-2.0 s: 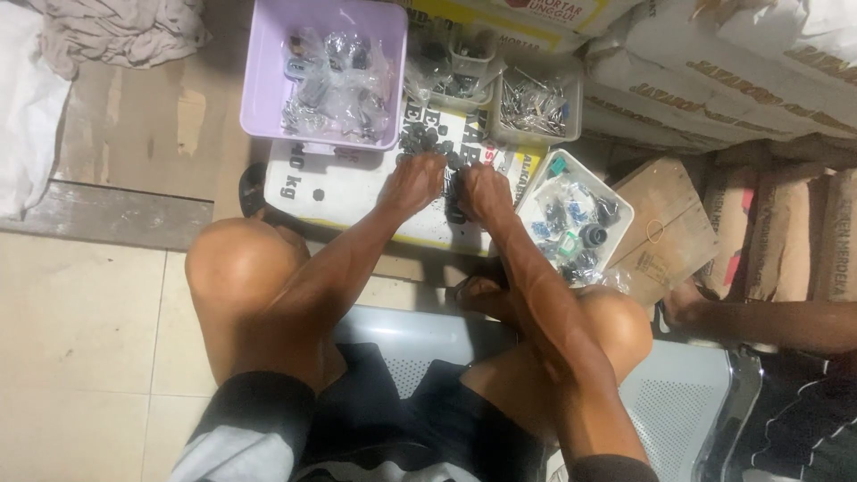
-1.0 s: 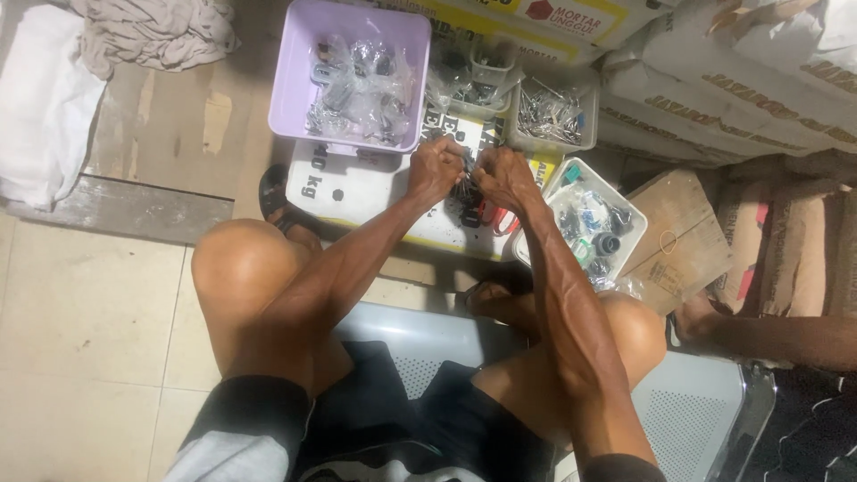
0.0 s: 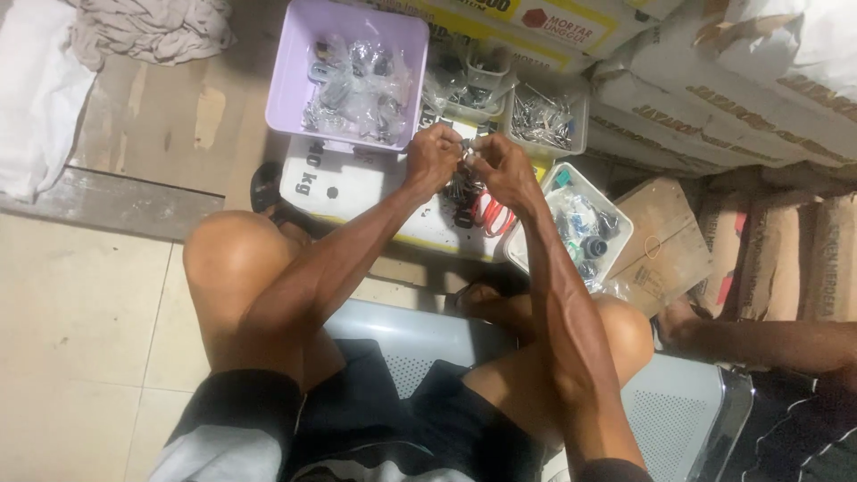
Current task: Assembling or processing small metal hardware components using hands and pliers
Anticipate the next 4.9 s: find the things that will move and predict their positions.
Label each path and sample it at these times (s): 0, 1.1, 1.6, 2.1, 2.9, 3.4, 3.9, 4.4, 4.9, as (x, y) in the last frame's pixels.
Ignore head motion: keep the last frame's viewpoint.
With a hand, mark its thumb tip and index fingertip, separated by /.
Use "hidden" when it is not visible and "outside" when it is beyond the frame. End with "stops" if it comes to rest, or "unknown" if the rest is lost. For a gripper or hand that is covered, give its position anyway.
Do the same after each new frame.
metal screw: hidden hidden hidden (463, 163) (471, 158) (480, 150) hidden hidden hidden
left hand: (456, 149)/(460, 142) (435, 179)/(435, 180) (438, 179)/(436, 186) (446, 151)/(450, 146) (451, 150)/(456, 144) (468, 154)/(477, 148) (445, 183)/(446, 181) (464, 168)/(464, 155) (447, 163)/(453, 159)
right hand: (470, 166)/(468, 149) (474, 205)/(472, 183) (455, 201)/(455, 194) (469, 170)/(465, 167) (469, 160)/(466, 155) (484, 155)/(489, 157) (480, 170)/(476, 164) (476, 168)/(479, 171) (480, 194)/(479, 176)

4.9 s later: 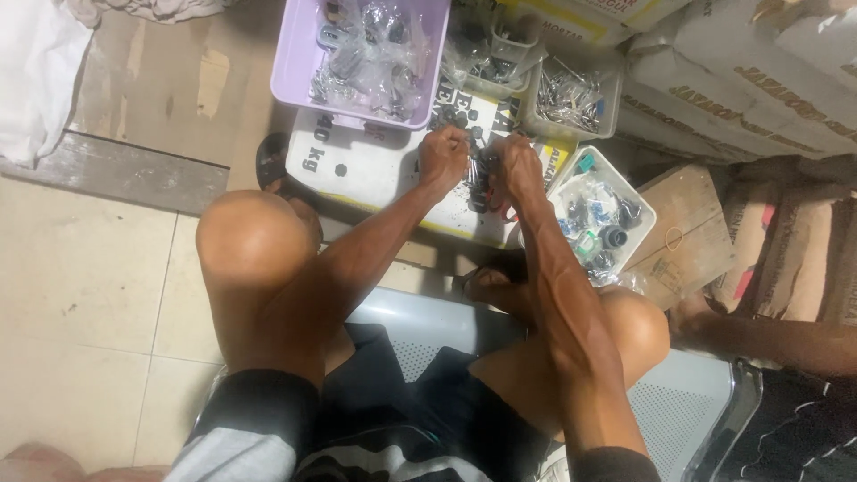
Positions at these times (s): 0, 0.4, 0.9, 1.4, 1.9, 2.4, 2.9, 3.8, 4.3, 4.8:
left hand: (463, 145)/(470, 140) (461, 143)/(467, 138) (462, 144)/(465, 136) (474, 145)/(480, 152) (479, 136)/(491, 129) (445, 162)/(447, 157) (450, 171)/(449, 172) (468, 138)/(474, 138) (470, 139)/(478, 144) (477, 138)/(488, 133)
right hand: (495, 178)/(495, 159) (491, 158)/(487, 150) (483, 161)/(475, 153) (488, 155)/(483, 149) (496, 134)/(495, 130) (501, 154)/(498, 151) (492, 168)/(493, 161) (495, 143)/(496, 134) (489, 151)/(488, 145) (508, 142)/(511, 139)

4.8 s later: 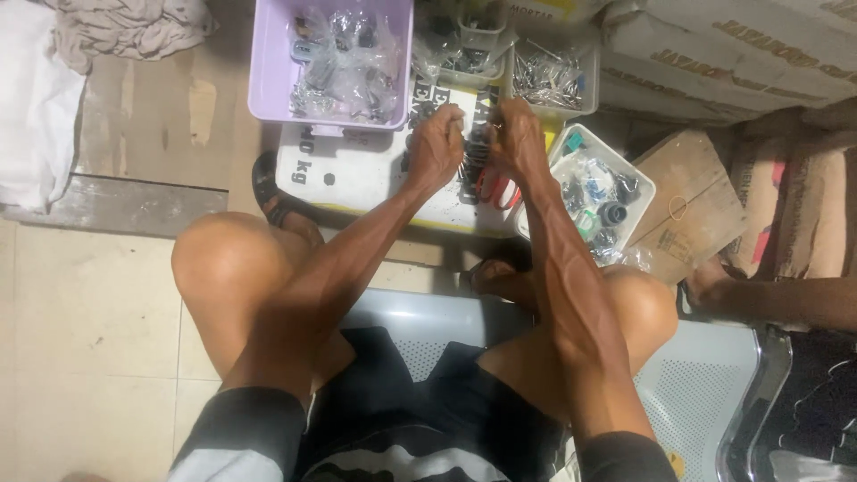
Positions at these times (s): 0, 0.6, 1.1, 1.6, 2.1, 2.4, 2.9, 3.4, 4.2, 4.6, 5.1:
metal screw: hidden hidden (470, 148) (483, 136) (502, 120) (540, 122) (528, 136) (484, 121) (482, 91) hidden hidden
black rubber washer: hidden hidden hidden hidden hidden hidden hidden (462, 101) (479, 89) hidden hidden
left hand: (455, 127)/(465, 121) (426, 167)/(426, 171) (443, 136)/(447, 137) (442, 136)/(443, 144) (442, 138)/(444, 140) (438, 141)/(444, 141) (448, 144)/(448, 138) (456, 100)/(450, 94) (479, 89)/(484, 91) (446, 161)/(450, 160) (427, 150)/(422, 159)
right hand: (489, 127)/(492, 123) (476, 163)/(477, 163) (473, 153)/(473, 147) (488, 141)/(487, 137) (510, 115)/(510, 111) (549, 119)/(551, 114) (528, 137)/(531, 122) (495, 124)/(485, 106) (484, 96)/(488, 93) (493, 147)/(494, 133) (472, 161)/(475, 177)

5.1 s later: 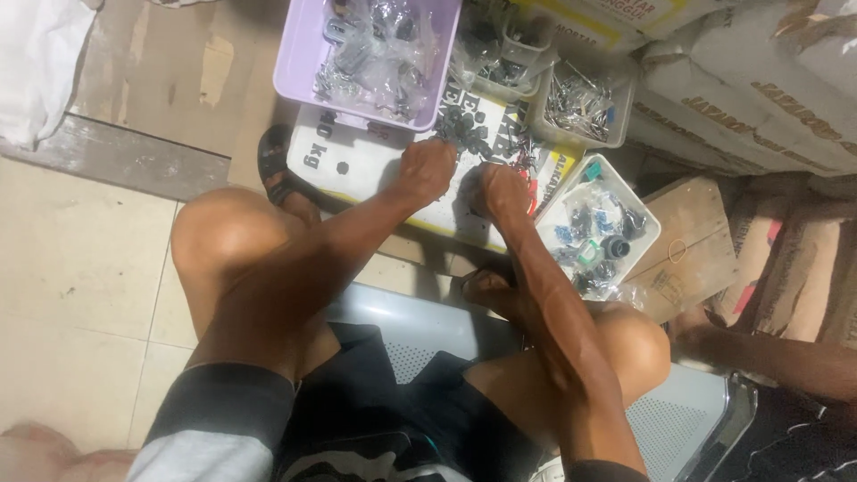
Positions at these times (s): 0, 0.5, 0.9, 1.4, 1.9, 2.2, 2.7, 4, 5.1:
metal screw: hidden hidden (520, 149) (508, 142) (515, 127) (511, 111) hidden hidden hidden
metal screw: hidden hidden hidden hidden hidden hidden hidden (495, 153) (504, 136)
left hand: (448, 158)/(441, 166) (459, 147)/(452, 156) (498, 128)/(498, 130) (493, 124)/(500, 119) (509, 112)/(514, 112) (513, 108)/(513, 111) (461, 164)/(461, 157) (484, 130)/(487, 131) (491, 139)/(503, 137)
right hand: (488, 174)/(487, 190) (492, 167)/(494, 166) (522, 165)/(522, 169) (511, 157)/(507, 163) (529, 121)/(523, 123) (508, 119)/(514, 107) (514, 170)/(517, 163) (493, 163)/(493, 163) (503, 139)/(511, 145)

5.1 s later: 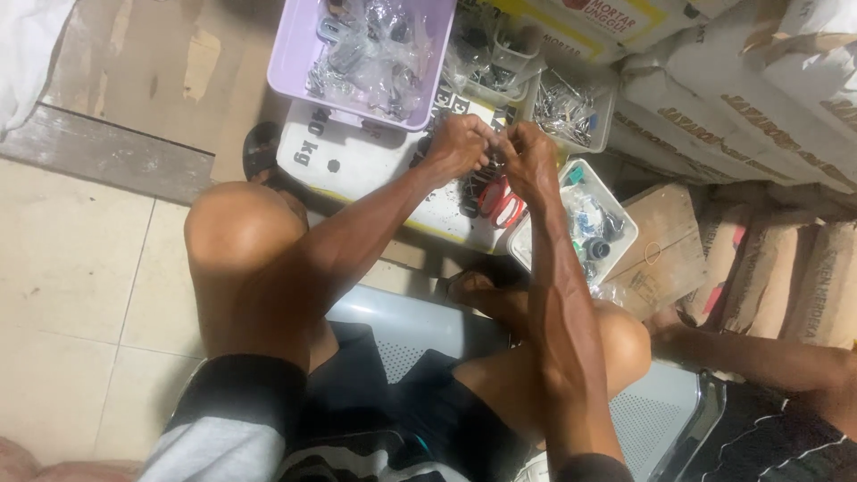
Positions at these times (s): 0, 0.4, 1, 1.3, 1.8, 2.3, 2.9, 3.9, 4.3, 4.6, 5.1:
metal screw: hidden hidden hidden (481, 164) (484, 155) (494, 143) hidden hidden hidden hidden hidden
metal screw: hidden hidden hidden hidden hidden hidden hidden (529, 162) (513, 162) (501, 152) (505, 133)
left hand: (482, 142)/(493, 140) (448, 157)/(448, 164) (463, 138)/(461, 144) (464, 139)/(462, 144) (479, 154)/(485, 153) (483, 137)/(493, 135) (461, 151)/(459, 161) (497, 135)/(498, 138) (490, 138)/(497, 128) (489, 140)/(495, 133) (490, 120)/(500, 113)
right hand: (494, 142)/(501, 148) (500, 173)/(506, 168) (479, 189)/(480, 184) (479, 174)/(480, 179) (484, 162)/(483, 167) (484, 146)/(495, 129) (505, 168)/(512, 165) (527, 174)/(527, 175) (524, 173)/(519, 174) (507, 162)/(507, 162) (511, 140)/(517, 126)

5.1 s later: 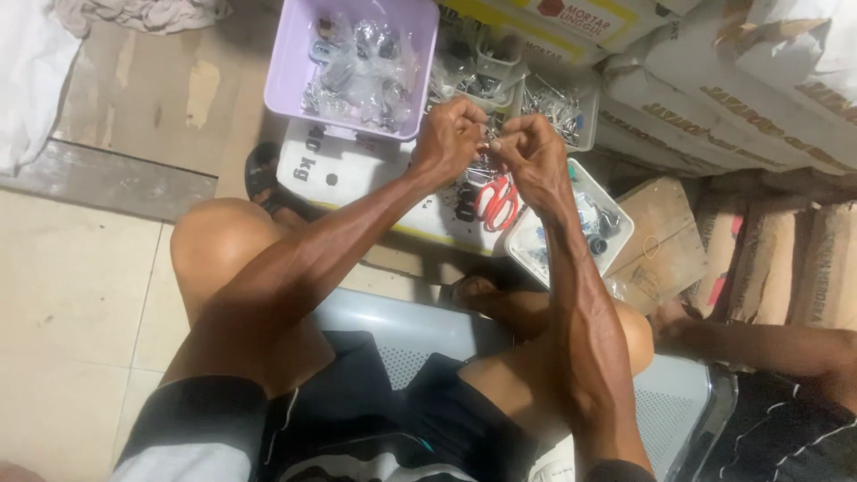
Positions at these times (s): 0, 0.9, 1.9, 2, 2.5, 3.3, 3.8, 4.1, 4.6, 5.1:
left hand: (476, 125)/(484, 118) (466, 179)/(468, 166) (448, 162)/(443, 166) (444, 166)/(444, 166) (434, 160)/(431, 170) (462, 162)/(470, 162) (478, 151)/(487, 149) (451, 161)/(451, 163) (454, 159)/(449, 170) (449, 156)/(454, 160)
right hand: (496, 142)/(501, 129) (502, 167)/(508, 156) (484, 184)/(479, 182) (486, 182)/(480, 185) (478, 171)/(477, 170) (473, 162)/(471, 167) (475, 163)/(472, 150) (498, 177)/(500, 164) (476, 184)/(476, 191) (477, 185)/(479, 172)

